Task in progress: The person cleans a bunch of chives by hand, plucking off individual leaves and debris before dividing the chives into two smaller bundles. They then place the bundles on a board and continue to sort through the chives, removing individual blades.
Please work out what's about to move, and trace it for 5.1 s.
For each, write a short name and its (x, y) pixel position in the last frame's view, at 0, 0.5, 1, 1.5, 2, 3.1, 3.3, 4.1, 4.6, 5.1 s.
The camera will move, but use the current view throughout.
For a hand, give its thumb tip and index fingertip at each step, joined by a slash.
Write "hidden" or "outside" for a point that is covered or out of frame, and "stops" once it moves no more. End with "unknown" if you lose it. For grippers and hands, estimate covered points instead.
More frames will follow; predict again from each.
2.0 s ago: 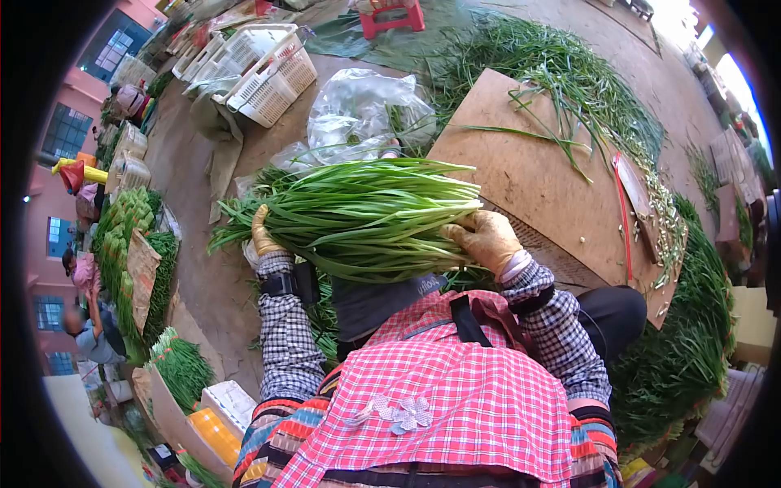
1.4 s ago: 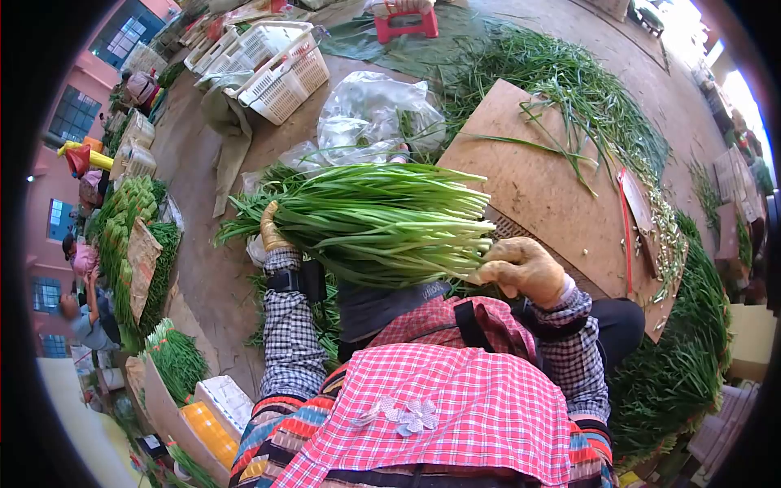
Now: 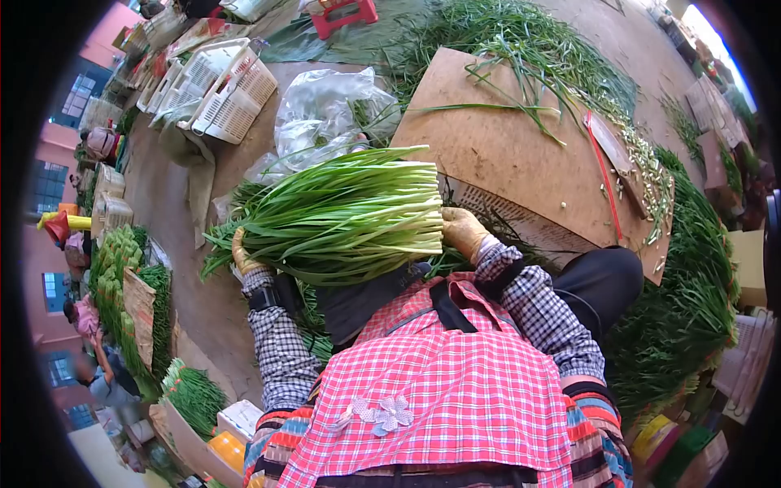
right hand: (425, 221)/(418, 219) (440, 263)/(437, 259) (428, 227)/(417, 225) (418, 227)/(402, 221) (445, 234)/(426, 229) (447, 224)/(441, 218) (426, 248)/(424, 221) (422, 222)/(410, 220) (504, 246)/(513, 233) (455, 245)/(460, 239)

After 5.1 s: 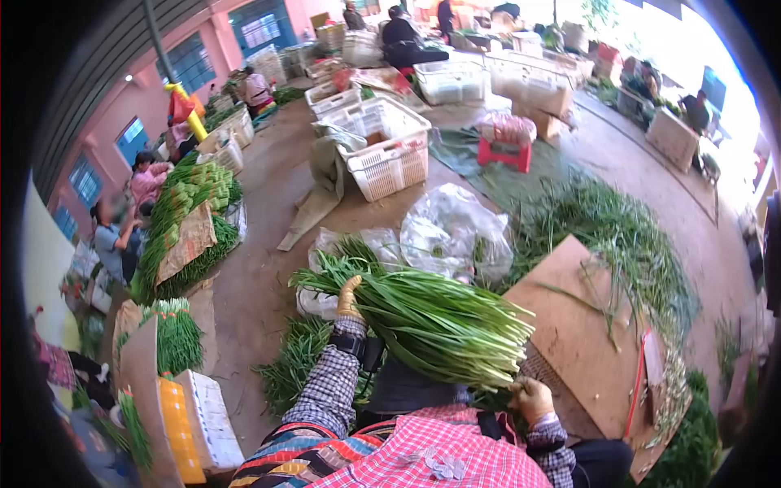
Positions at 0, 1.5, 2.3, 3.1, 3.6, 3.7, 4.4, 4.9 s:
bunch of green chives: (430, 322) (432, 311) (436, 312) (448, 314) (445, 317) (445, 317) (440, 322) (437, 319)
left hand: (356, 277)/(367, 278) (374, 260)/(382, 263) (376, 257)/(384, 258) (381, 262)/(392, 263) (385, 258)/(394, 260) (386, 258)/(395, 260) (379, 259)/(382, 259) (370, 261)/(375, 262)
right hand: (510, 391)/(514, 388) (454, 372)/(451, 346) (472, 383)/(473, 362) (461, 375)/(461, 364) (448, 388)/(458, 384) (450, 388)/(460, 384) (495, 413)/(497, 409) (525, 419)/(528, 416)

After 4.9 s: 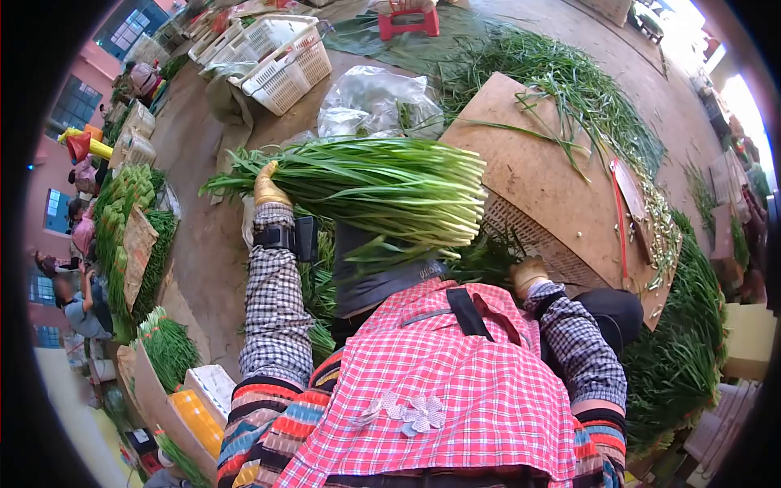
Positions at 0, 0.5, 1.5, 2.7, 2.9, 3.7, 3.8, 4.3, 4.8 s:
bunch of green chives: (370, 192) (370, 191) (367, 189) (370, 192) (371, 193) (363, 192) (362, 193) (324, 187) (293, 205)
left hand: (275, 160)/(283, 159) (279, 162)/(284, 164) (275, 170)/(286, 168) (273, 165)/(288, 162) (273, 168)/(287, 166) (273, 167)/(285, 164) (272, 169)/(283, 165) (254, 172)/(259, 142) (205, 231)/(203, 170)
right hand: (508, 276)/(511, 271) (433, 255)/(420, 231) (474, 244)/(469, 240) (478, 252)/(474, 242) (502, 220)/(505, 202) (468, 208)/(459, 175) (456, 206)/(443, 172) (452, 189)/(452, 147) (464, 181)/(469, 133)

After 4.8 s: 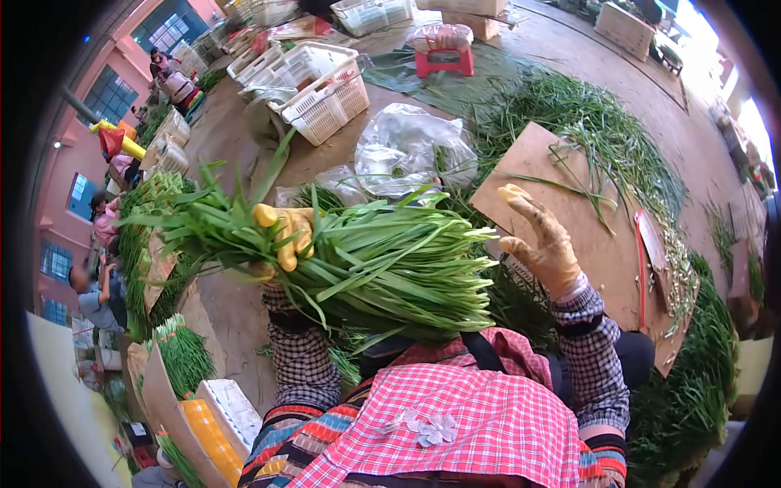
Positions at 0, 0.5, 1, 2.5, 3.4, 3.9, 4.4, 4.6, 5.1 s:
bunch of green chives: (354, 262) (358, 264) (356, 264) (377, 259) (564, 160) (572, 200) (507, 132) (483, 107) (454, 118)
left hand: (263, 276)/(266, 219) (252, 283)/(251, 225) (251, 275)/(252, 218) (262, 247)/(268, 187) (605, 158)/(632, 139) (616, 210)/(639, 164) outside outside outside
right hand: (504, 244)/(512, 199) (483, 259)/(478, 252) (443, 269)/(439, 251) (493, 280)/(503, 237) (529, 178)/(535, 131) (578, 222)/(554, 149) (563, 272)/(568, 239) (443, 295)/(435, 272) (421, 215)/(419, 206)

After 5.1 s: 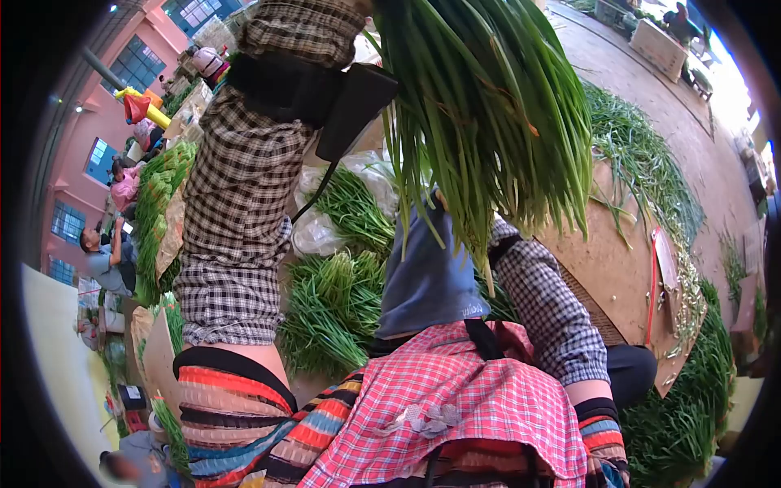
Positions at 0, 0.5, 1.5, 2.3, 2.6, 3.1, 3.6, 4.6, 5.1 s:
bunch of green chives: (488, 104) (493, 143) (392, 215) (399, 219) (394, 224) (386, 219) (397, 222) stops
left hand: outside outside (303, 174)/(311, 174) (303, 181)/(313, 180) (303, 178)/(311, 177) (301, 176)/(311, 175) (304, 178)/(313, 177) (305, 181)/(314, 179) (304, 187)/(313, 185)
right hand: (443, 204)/(442, 195) (514, 240)/(511, 235) (429, 258)/(421, 214) (530, 313)/(536, 306) (470, 249)/(465, 227) (440, 247)/(444, 243) (519, 308)/(523, 306) (449, 247)/(464, 244) (534, 299)/(541, 295)

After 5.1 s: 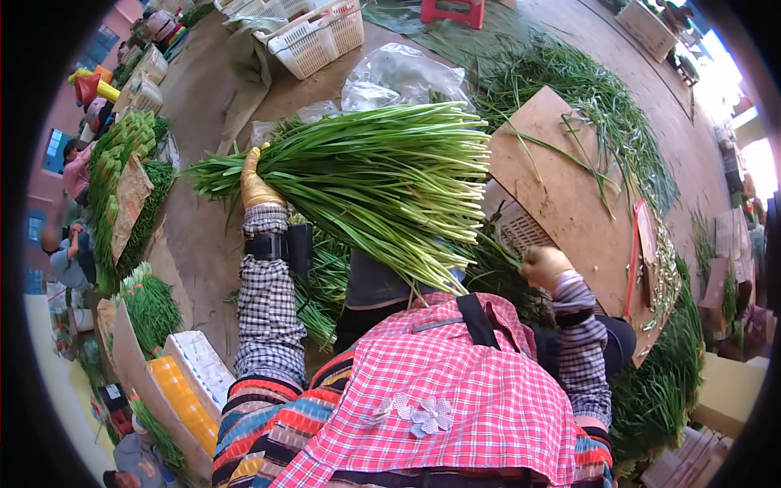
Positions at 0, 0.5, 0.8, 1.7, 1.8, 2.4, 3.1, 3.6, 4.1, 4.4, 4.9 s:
bunch of green chives: (369, 181) (368, 179) (369, 177) (368, 174) (365, 179) (369, 178) (365, 176) (363, 176) (363, 175) (358, 173) (352, 179)
right hand: (520, 270)/(526, 264) (495, 265)/(499, 261) (469, 272)/(470, 251) (445, 273)/(440, 267) (483, 271)/(482, 267) (483, 256)/(490, 225) (445, 263)/(439, 251) (435, 258)/(425, 236) (439, 250)/(436, 240) (374, 198)/(353, 189) (397, 181)/(362, 159)

